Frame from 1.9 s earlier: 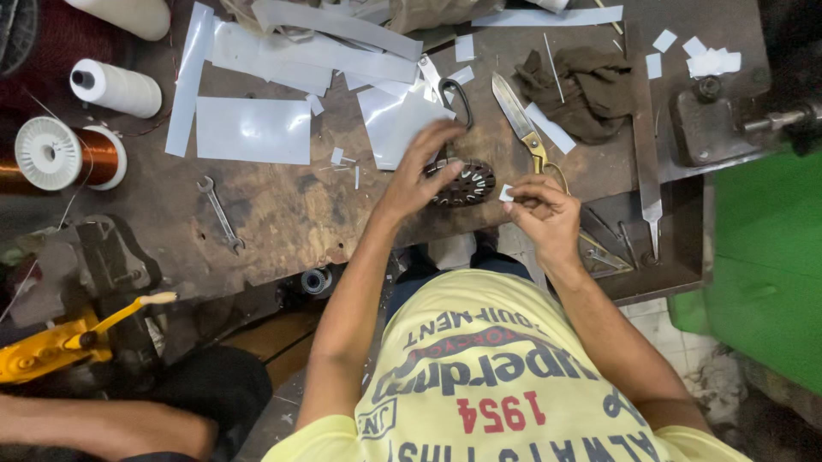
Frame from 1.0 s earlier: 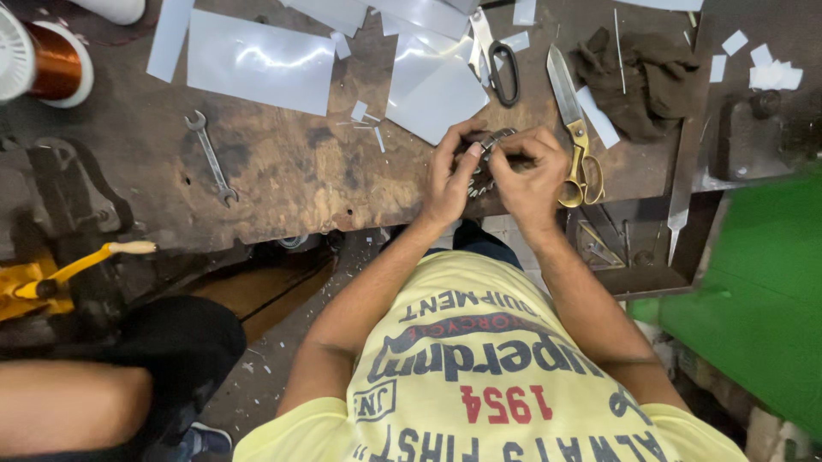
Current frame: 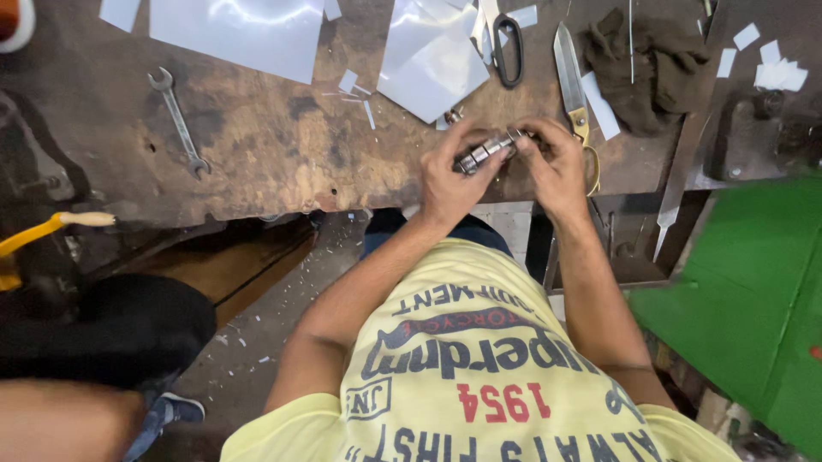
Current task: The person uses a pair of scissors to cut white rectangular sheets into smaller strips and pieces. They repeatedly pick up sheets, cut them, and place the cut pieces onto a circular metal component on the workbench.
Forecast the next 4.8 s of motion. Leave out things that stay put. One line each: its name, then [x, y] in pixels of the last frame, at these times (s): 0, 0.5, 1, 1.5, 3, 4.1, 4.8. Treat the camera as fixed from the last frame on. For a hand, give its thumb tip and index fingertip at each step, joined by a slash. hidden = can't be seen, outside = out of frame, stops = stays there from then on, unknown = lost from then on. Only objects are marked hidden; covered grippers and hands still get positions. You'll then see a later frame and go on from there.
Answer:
round slotted metal stator: [488, 151] [512, 177] [509, 176] [520, 185] [491, 154] [408, 129] [408, 129]
small white insulation piece: [505, 139] hidden hidden hidden [502, 135] [474, 126] [517, 181]
white insulation strip: [600, 104] [600, 104] [600, 104] [600, 104] [600, 104] [600, 104] [534, 143]
left hand: [504, 151]/[482, 114] [515, 182]/[516, 141] [520, 187]/[525, 149] [532, 197]/[544, 160] [490, 133]/[490, 95] [477, 138]/[475, 121] [516, 185]/[521, 171]
right hand: [515, 141]/[515, 130] [532, 167]/[532, 155] [538, 296]/[526, 286] [521, 342]/[512, 322] [513, 140]/[515, 133] [604, 222]/[618, 179] [541, 176]/[540, 162]

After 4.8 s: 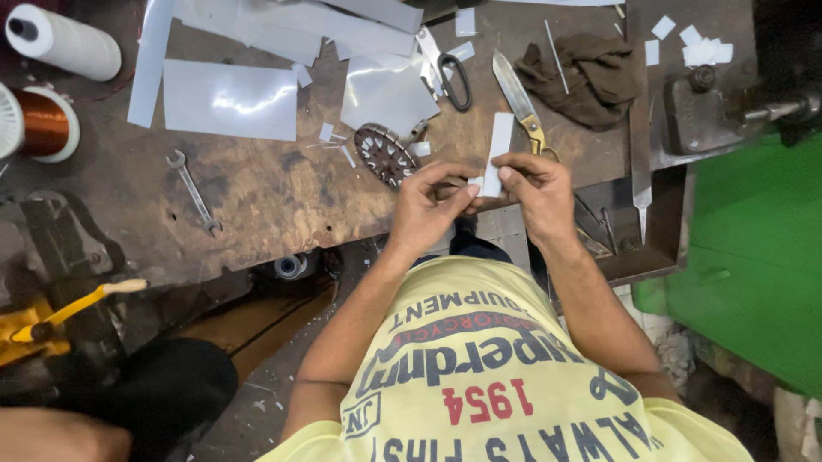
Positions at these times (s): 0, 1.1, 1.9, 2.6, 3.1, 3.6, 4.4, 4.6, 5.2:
gold-handled scissors: [529, 122] [530, 129] [507, 214] [494, 210] [494, 208] [495, 209] [492, 209] [492, 210] [497, 202]
small white insulation piece: [474, 185] [465, 180] [470, 162] [466, 157] [464, 153] [460, 154] [449, 140] [452, 142] [469, 162]
white insulation strip: [497, 154] [462, 140] [467, 109] [465, 115] [463, 114] [459, 113] [451, 117] [453, 119] [472, 139]
left hand: [473, 189]/[476, 176] [463, 184]/[459, 167] [463, 166]/[459, 149] [460, 163]/[455, 145] [458, 161]/[455, 144] [456, 163]/[452, 147] [446, 149]/[441, 133] [447, 152]/[443, 137] [465, 172]/[462, 160]
right hand: [501, 179]/[498, 167] [541, 181]/[545, 149] [527, 283]/[503, 259] [512, 282]/[494, 259] [493, 272]/[493, 255] [482, 263]/[492, 256] [478, 262]/[491, 256] [479, 262]/[490, 256] [478, 253]/[490, 248]

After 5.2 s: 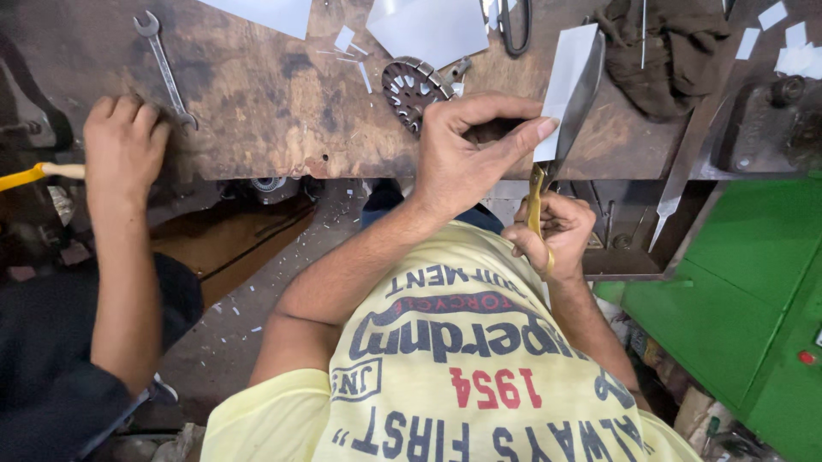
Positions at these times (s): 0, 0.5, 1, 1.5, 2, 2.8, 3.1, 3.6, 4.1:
gold-handled scissors: [541, 171] [537, 175] [535, 178] [537, 176] [536, 187] [587, 177] [603, 200] [551, 187] [528, 208]
small white insulation piece: [551, 118] [549, 88] [547, 90] [548, 94] [546, 85] [582, 113] [573, 123] [509, 160] [452, 193]
white insulation strip: [564, 90] [551, 104] [549, 109] [546, 111] [540, 126] [561, 148] [538, 139] [506, 128] [506, 128]
left hand: [544, 129]/[542, 113] [541, 100]/[536, 74] [538, 104]/[536, 84] [540, 108]/[539, 88] [538, 99]/[535, 79] [561, 132]/[578, 102] [537, 138]/[570, 115] [489, 174]/[503, 154] [449, 196]/[439, 178]
right hand: [508, 223]/[521, 220] [504, 226]/[518, 226] [502, 224]/[517, 229] [502, 223]/[517, 231] [507, 230]/[518, 233] [552, 220]/[558, 227] [578, 235]/[579, 244] [553, 235]/[562, 249] [541, 244]/[552, 257]

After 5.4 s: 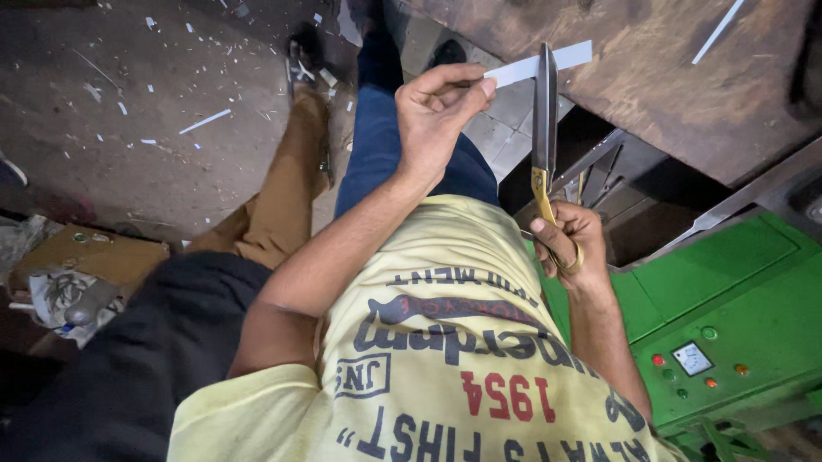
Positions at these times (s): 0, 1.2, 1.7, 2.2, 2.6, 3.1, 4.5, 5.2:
gold-handled scissors: [541, 173] [528, 178] [533, 206] [539, 182] [543, 163] [538, 165] [536, 187] [527, 167]
small white insulation piece: [495, 78] [507, 72] [502, 68] [496, 63] [495, 68] [493, 74] [509, 55] [510, 56]
white insulation strip: [537, 65] [551, 59] [550, 53] [549, 47] [548, 42] [535, 49] [539, 46] [543, 47]
left hand: [487, 88]/[483, 70] [495, 82]/[493, 71] [480, 54]/[479, 41] [475, 46]/[474, 36] [502, 119]/[510, 116] [479, 80]/[480, 68] [494, 65]/[492, 54] [497, 66]/[495, 55]
right hand: [534, 220]/[538, 235] [526, 229]/[526, 229] [529, 231]/[527, 232] [533, 205]/[535, 210] [534, 216]/[540, 230] [534, 213]/[539, 230] [545, 234]/[540, 237] [516, 217]/[523, 221]

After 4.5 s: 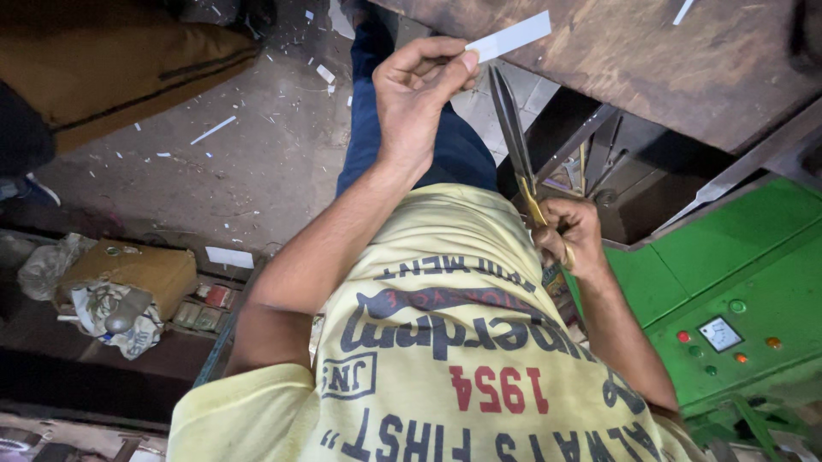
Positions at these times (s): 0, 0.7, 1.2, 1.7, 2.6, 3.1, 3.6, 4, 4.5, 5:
gold-handled scissors: [525, 180] [520, 159] [534, 155] [543, 167] [543, 170] [547, 191] [544, 169] [543, 165] [678, 139] outside
small white insulation piece: [482, 49] [482, 50] [490, 15] hidden hidden hidden hidden hidden hidden hidden
white insulation strip: [510, 37] [513, 38] [544, 57] [529, 60] [515, 63] [521, 60] [522, 61] [508, 64] [542, 80] [542, 80]
small white offcut: hidden hidden hidden hidden hidden hidden hidden [537, 40] [537, 54] [556, 91]
left hand: [467, 60]/[465, 49] [469, 61]/[467, 50] [472, 42]/[470, 17] [485, 115]/[492, 105] [492, 81]/[489, 65] [492, 76]/[491, 60] [492, 78]/[492, 61] [491, 72]/[488, 54] [507, 112]/[522, 98] [517, 133]/[544, 119]
right hand: [537, 228]/[534, 230] [508, 212]/[516, 215] [523, 208]/[529, 220] [533, 219]/[541, 236] [534, 218]/[542, 234] [544, 237]/[543, 236] [530, 222]/[533, 220] [527, 216]/[532, 219] [606, 172]/[606, 195] [677, 136]/[716, 135]

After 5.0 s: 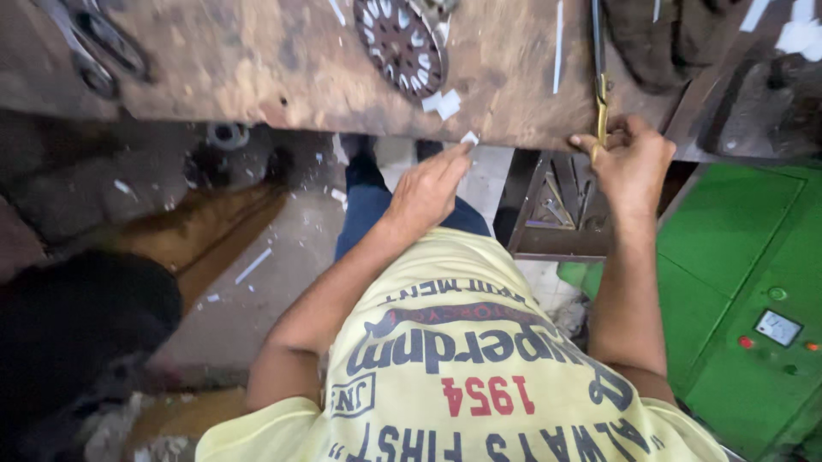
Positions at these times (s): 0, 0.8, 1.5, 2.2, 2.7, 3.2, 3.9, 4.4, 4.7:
gold-handled scissors: [601, 92] [725, 69] [725, 69] [725, 69] [725, 69] [725, 69] [725, 69] [725, 69] hidden
small white offcut: [469, 139] [477, 184] [393, 153] [307, 70] [309, 72] [311, 70] [316, 68] hidden hidden
left hand: [452, 177]/[465, 160] [474, 188]/[478, 180] [381, 149]/[381, 146] [297, 83]/[294, 76] [300, 82]/[294, 75] [302, 79]/[296, 72] [304, 83]/[310, 71] outside outside
right hand: [579, 141]/[607, 131] [604, 136]/[613, 132] outside outside outside outside outside outside outside

